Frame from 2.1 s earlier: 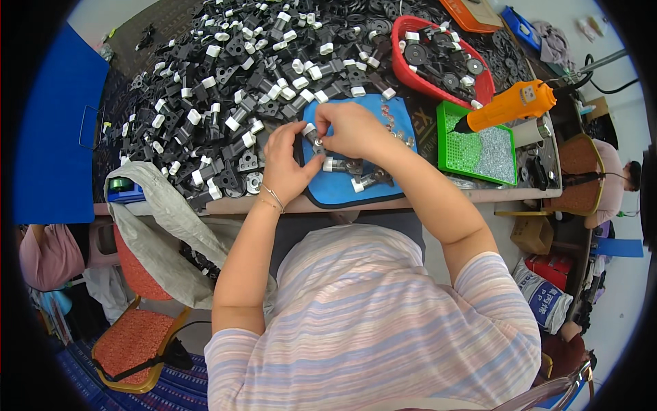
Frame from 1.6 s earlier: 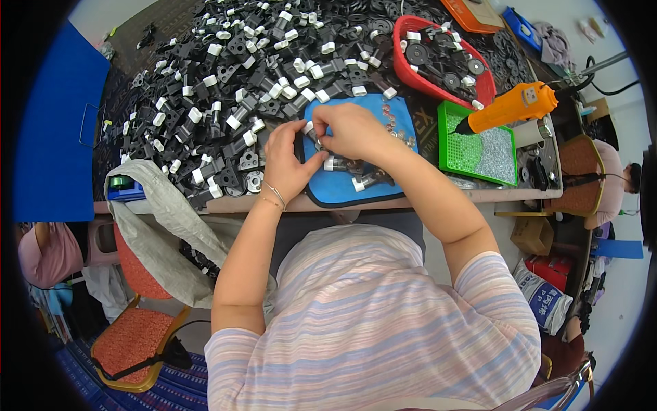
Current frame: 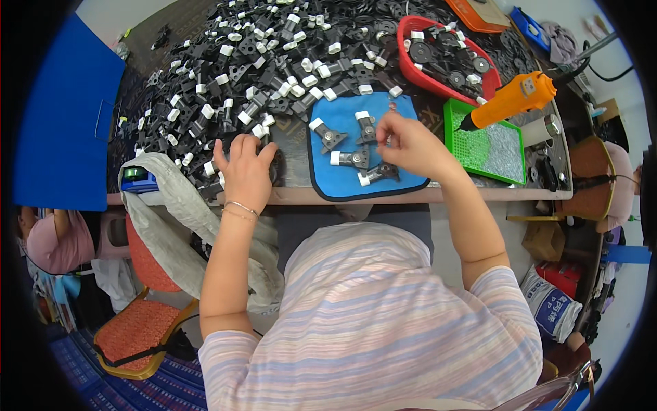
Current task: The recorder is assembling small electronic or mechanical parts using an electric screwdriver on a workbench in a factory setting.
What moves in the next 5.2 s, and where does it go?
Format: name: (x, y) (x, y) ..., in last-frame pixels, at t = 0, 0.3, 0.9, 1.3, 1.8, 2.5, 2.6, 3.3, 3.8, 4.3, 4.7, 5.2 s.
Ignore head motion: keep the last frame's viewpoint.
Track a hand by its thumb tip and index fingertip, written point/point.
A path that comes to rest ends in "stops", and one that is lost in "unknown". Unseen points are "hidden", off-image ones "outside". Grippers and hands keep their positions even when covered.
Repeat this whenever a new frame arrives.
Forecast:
black bracket with white tip: hidden hidden (310, 171) (312, 171) (334, 172) (347, 168) (346, 167) (340, 170) stops
round black plastic disc: (269, 175) (269, 175) (269, 175) (269, 175) (269, 175) (269, 175) (269, 175) (278, 174) (284, 169) (327, 143) (324, 137) (330, 136)
small silver metal bearing: (389, 141) (360, 150) (314, 167) (316, 170) (343, 169) stops
left hand: (263, 160)/(273, 147) (322, 180)/(322, 165) (318, 189)/(309, 156) (323, 188)/(309, 156) (350, 185)/(325, 170) (355, 183)/(339, 163) (355, 182)/(337, 164) (287, 184)/(277, 158) (290, 173)/(288, 158) (337, 147)/(336, 132) (334, 150)/(323, 122) (335, 153)/(330, 124)
right hand: (383, 149)/(386, 138) (370, 159)/(374, 148) (320, 169)/(321, 156) (322, 163)/(319, 148) (370, 149)/(377, 132) (369, 156)/(365, 144) (373, 151)/(374, 135) (390, 130)/(396, 115) (406, 176)/(413, 172) (404, 182)/(409, 180) stops

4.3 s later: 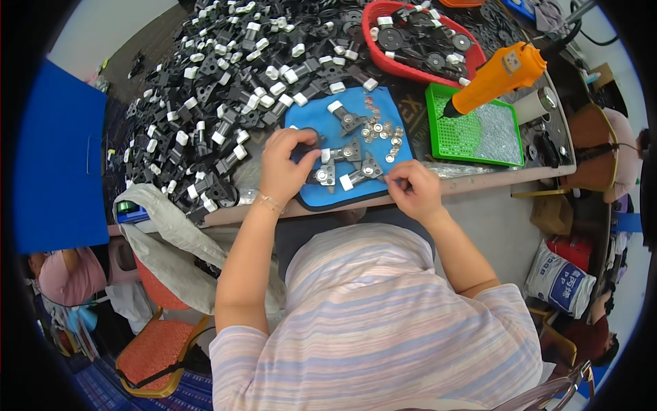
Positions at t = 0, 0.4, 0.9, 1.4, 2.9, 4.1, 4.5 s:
round black plastic disc: hidden hidden hidden hidden (235, 185) hidden (351, 124)
left hand: (315, 152)/(311, 138) (313, 156)/(297, 129) (314, 159)/(305, 130) (313, 158)/(307, 131) (193, 150)/(179, 145) (292, 142)/(293, 135) (357, 135)/(354, 116)

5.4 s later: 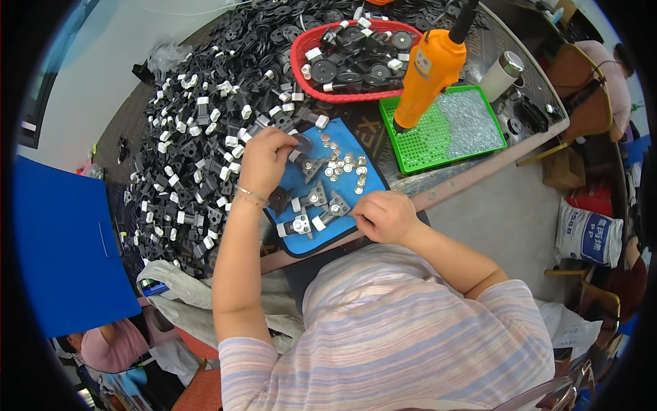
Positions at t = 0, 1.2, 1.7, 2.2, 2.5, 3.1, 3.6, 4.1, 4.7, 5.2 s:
round black plastic disc: (301, 144) (308, 166) stops
bunch of black plastic discs: hidden hidden hidden hidden hidden hidden hidden (345, 16) (310, 142) (312, 139)
left hand: (289, 154)/(295, 149) (314, 177)/(303, 157) (254, 215)/(242, 209) (253, 229)/(245, 226) (253, 231)/(247, 230) (261, 225)/(254, 225) (261, 221)/(255, 222) (256, 223)/(250, 223) stops
right hand: (360, 214)/(361, 213) (359, 214)/(361, 212) (370, 210)/(372, 210) (415, 27)/(422, 19) (411, 27)/(420, 10) (397, 29)/(398, 14) (413, 25)/(411, 21) (345, 24)/(337, 14) (333, 129)/(320, 130) (353, 108)/(341, 106)

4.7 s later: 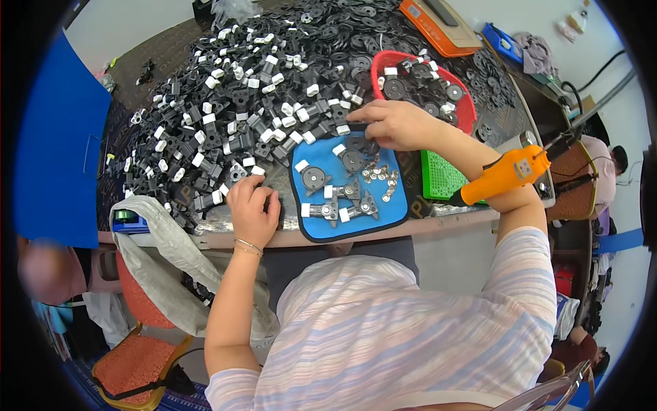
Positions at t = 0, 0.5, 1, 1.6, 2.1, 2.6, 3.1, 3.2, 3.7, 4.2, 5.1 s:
round black plastic disc: hidden (394, 134) (448, 209) (371, 205) (368, 204) (367, 206) (385, 200) stops
right hand: (381, 139)/(373, 135) (408, 129)/(403, 123) (452, 203)/(453, 197) (369, 196)/(362, 187) (368, 222)/(366, 192) (364, 223)/(369, 194) (383, 216)/(382, 189) (385, 216)/(384, 187) (380, 164)/(377, 149) (383, 161)/(384, 156) (370, 191)/(376, 174)

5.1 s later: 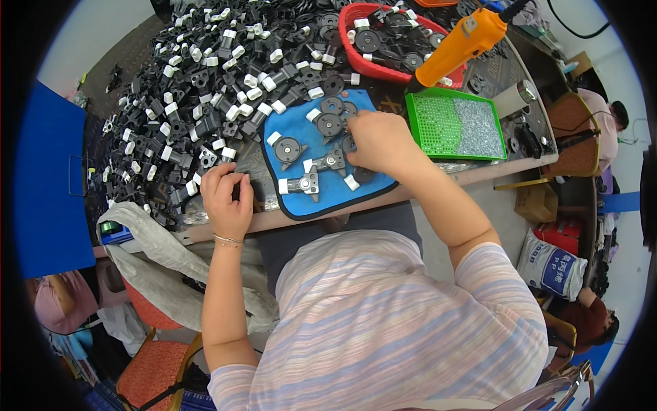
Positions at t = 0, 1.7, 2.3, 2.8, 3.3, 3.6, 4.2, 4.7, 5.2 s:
orange electric screwdriver: (460, 47) (460, 47) (460, 47) (460, 47) (460, 47) (460, 47) (489, 67) (494, 88) (488, 84)
round black plastic disc: (365, 172) (365, 172) (382, 189) (376, 162) stops
round black plastic disc: (350, 146) (332, 160) (333, 159) (333, 159) (333, 159) (333, 159) hidden hidden hidden
right hand: (355, 157)/(361, 137) (345, 171)/(328, 142) (389, 206)/(386, 187) (387, 164)/(368, 156) (376, 179)/(372, 149) (389, 171)/(391, 140) (453, 66)/(460, 40) (451, 85)/(463, 70) (444, 84)/(456, 70)

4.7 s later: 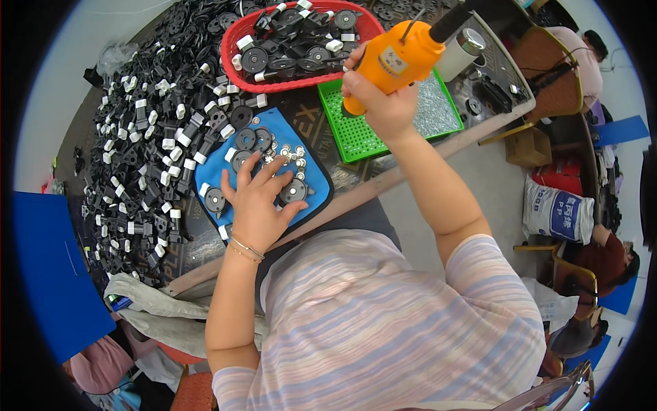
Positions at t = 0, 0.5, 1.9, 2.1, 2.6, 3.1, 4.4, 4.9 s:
orange electric screwdriver: (392, 64) (383, 62) (336, 130) (309, 131) (314, 121) (409, 94) (277, 148) (242, 146)
round black plastic disc: (294, 191) (293, 191) (292, 192) (291, 192) (289, 192) (291, 193) (276, 203) (276, 203)
left hand: (304, 207)/(288, 179) (306, 208)/(290, 178) (306, 205)/(293, 177) (307, 204)/(294, 174) (305, 203)/(296, 172) (304, 208)/(292, 178) (276, 206)/(249, 186) (280, 206)/(252, 196)
right hand: (345, 77)/(357, 51) (337, 78)/(350, 54) (281, 172)/(286, 127) (265, 174)/(269, 140) (276, 177)/(270, 130) (360, 108)/(368, 83) (241, 184)/(237, 144) (214, 187)/(212, 154)

